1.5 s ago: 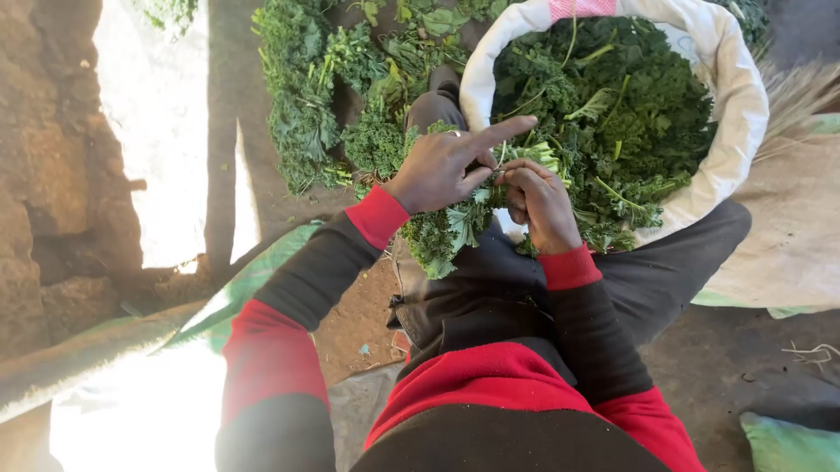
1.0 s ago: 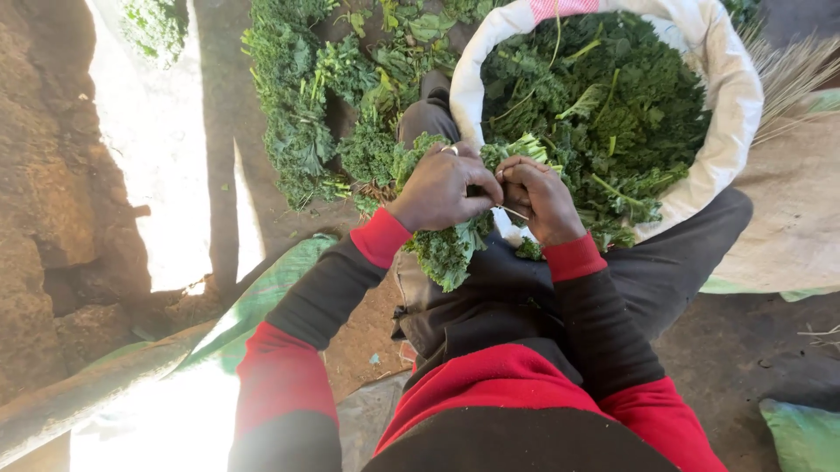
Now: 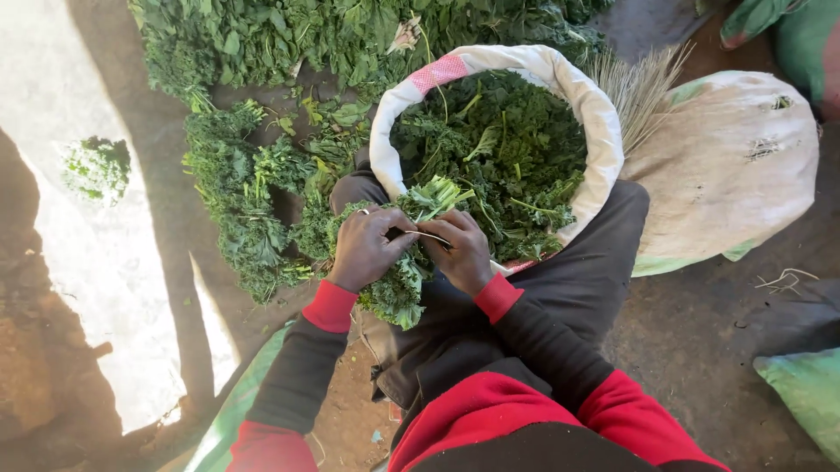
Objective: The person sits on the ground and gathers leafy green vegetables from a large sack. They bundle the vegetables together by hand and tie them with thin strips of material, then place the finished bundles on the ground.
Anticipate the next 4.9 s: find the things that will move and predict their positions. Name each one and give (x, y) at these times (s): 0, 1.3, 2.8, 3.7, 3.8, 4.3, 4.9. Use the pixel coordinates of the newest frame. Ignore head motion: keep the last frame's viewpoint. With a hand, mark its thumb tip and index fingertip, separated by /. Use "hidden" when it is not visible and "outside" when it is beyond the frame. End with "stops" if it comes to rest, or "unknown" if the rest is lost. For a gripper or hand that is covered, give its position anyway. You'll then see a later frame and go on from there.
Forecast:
curly kale bundle: (407, 249) (402, 262) (361, 244) (360, 240) (358, 239) (349, 235) (374, 245)
thin pale tying strip: (423, 235) (407, 224) (347, 234) (330, 233) (327, 231) (301, 227) (353, 266)
left hand: (413, 238)/(412, 231) (415, 234)/(410, 234) (359, 258)/(354, 223) (363, 264)/(338, 222) (363, 262)/(337, 217) (342, 254)/(322, 218) (371, 285)/(345, 254)
right hand: (422, 229)/(415, 221) (432, 233)/(428, 230) (424, 212)/(393, 230) (373, 250)/(368, 241) (369, 247)/(363, 241) (397, 217)/(399, 215) (429, 220)/(427, 215)

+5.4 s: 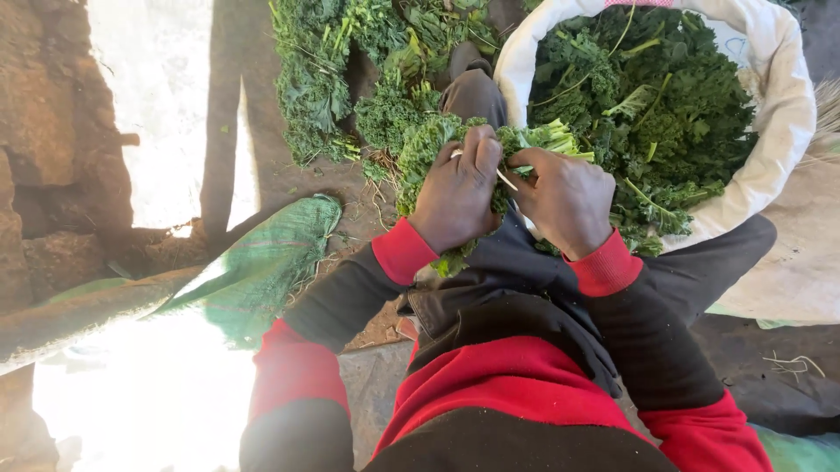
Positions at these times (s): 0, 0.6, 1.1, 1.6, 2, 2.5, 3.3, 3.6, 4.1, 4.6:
curly kale bundle: (479, 170) (470, 177) (473, 188) (479, 185) (474, 185) (469, 209) (478, 202) (486, 198) (489, 201) (492, 203)
thin pale tying strip: (504, 180) (516, 202) (512, 195) (505, 205) (512, 187) (527, 190) (476, 168) (481, 180) (483, 163) (486, 157)
left hand: (489, 208)/(494, 162) (499, 209)/(503, 166) (489, 190)/(499, 164) (484, 192)/(491, 175) (500, 195)/(502, 190) (501, 194)/(507, 193) (502, 196)/(499, 186) (515, 192)/(514, 183) (527, 191)/(517, 189) (525, 193)/(516, 188)
right hand: (511, 179)/(517, 163) (499, 191)/(507, 186) (508, 186)/(504, 182) (513, 205)/(512, 203) (515, 192)/(515, 191) (525, 166)/(523, 161) (518, 189)/(519, 181) (509, 200)/(516, 186) (493, 201)/(494, 196) (530, 193)/(531, 196)

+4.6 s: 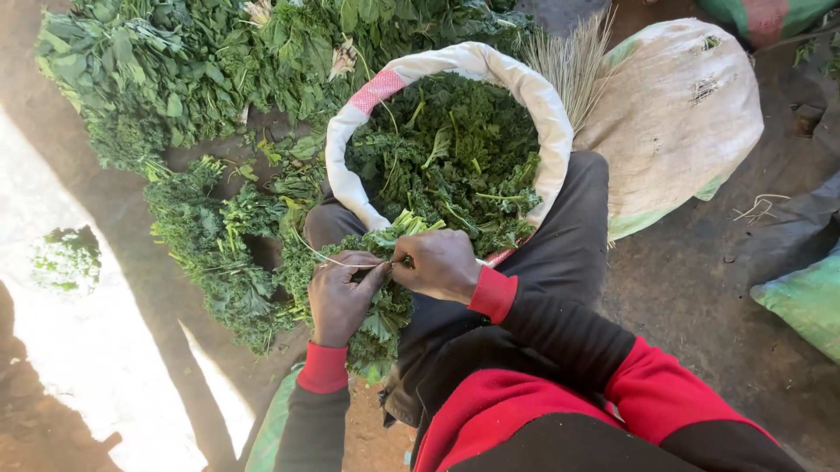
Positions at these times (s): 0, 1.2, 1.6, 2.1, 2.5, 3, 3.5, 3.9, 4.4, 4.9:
curly kale bundle: (375, 288) (363, 313) (358, 314) (364, 327) (385, 328) (389, 325) (387, 325) (392, 323) (405, 317) (404, 321)
thin pale tying strip: (344, 262) (315, 237) hidden hidden hidden hidden hidden hidden hidden hidden
left hand: (389, 265)/(382, 266) (339, 278)/(338, 278) (318, 278)/(333, 261) (351, 271)/(352, 283) (365, 266)/(368, 286) (373, 281)/(359, 272) (372, 283)/(368, 284) (384, 277)/(376, 279) (388, 274)/(380, 275) (390, 281)/(382, 281)
right hand: (396, 260)/(400, 261) (383, 291)/(384, 295) (379, 287)/(384, 296) (380, 301)/(389, 302) (400, 296)/(412, 309) (409, 317)/(416, 298) (401, 308)/(412, 298) (388, 280)/(389, 282) (395, 266)/(398, 267) (406, 278)/(401, 281)

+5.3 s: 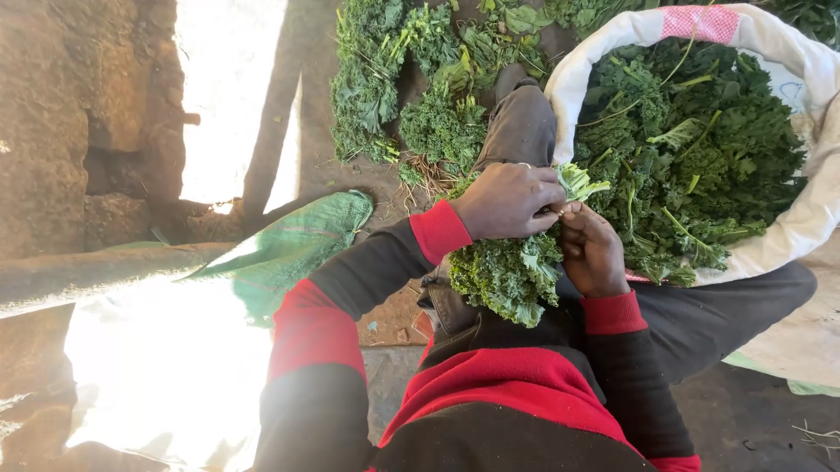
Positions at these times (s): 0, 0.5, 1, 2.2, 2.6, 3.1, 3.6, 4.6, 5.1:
curly kale bundle: (512, 249) (513, 242) (422, 177) (447, 85) stops
thin pale tying strip: hidden hidden (432, 175) (473, 92) stops
bunch of long-stemmed kale: hidden hidden hidden (692, 209) (659, 230) (620, 222) (770, 223) (816, 292) (707, 304)
left hand: (551, 214)/(548, 209) (538, 196)/(527, 183) (459, 181)/(449, 118) (643, 204)/(636, 174) (628, 252)/(664, 229) (578, 231)/(606, 179) (638, 241)/(655, 211) (655, 160)/(719, 159) (676, 147)/(749, 146)
right hand: (566, 215)/(562, 213) (563, 229)/(564, 214) (489, 232)/(494, 183) (682, 269)/(708, 227) (756, 262)/(778, 222) (653, 159)/(668, 147) outside (792, 234)/(827, 238) (682, 272)/(693, 260)

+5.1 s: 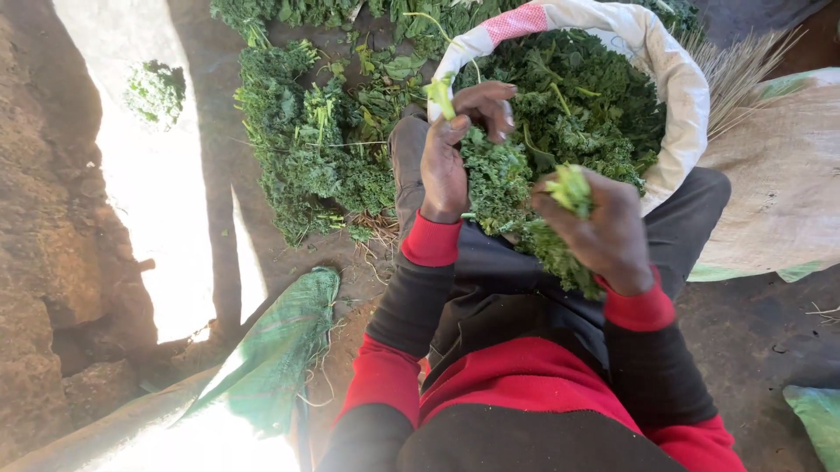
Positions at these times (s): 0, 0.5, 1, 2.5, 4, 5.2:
bunch of long-stemmed kale: (567, 223) (660, 237) (762, 253) (618, 146) (373, 225) (330, 209)
left hand: (458, 118)/(508, 96) (427, 107)/(463, 72) (519, 145)/(531, 135) (589, 222)/(572, 109) (305, 179)/(328, 188) (347, 226)/(355, 237)

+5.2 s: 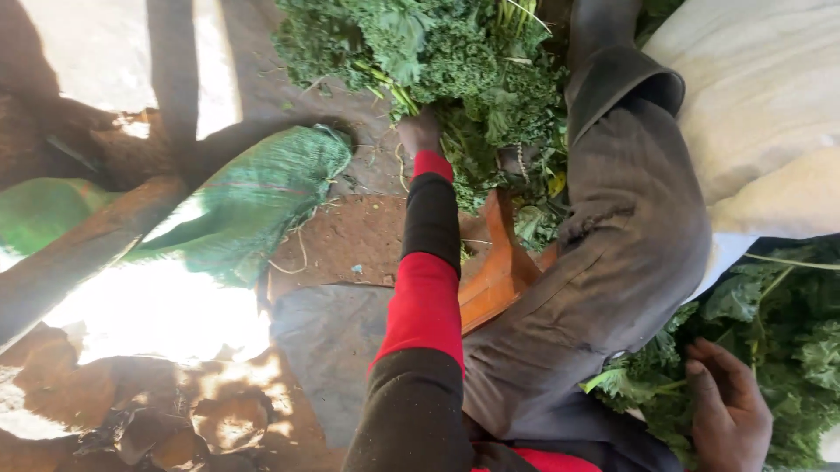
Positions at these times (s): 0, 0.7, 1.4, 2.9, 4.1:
bunch of long-stemmed kale: (413, 59) (390, 336) outside outside outside
left hand: (423, 105)/(424, 122) (384, 315)/(395, 295) outside (403, 174)/(404, 176) outside
right hand: (696, 368)/(705, 346) (755, 445)/(783, 432) outside outside outside

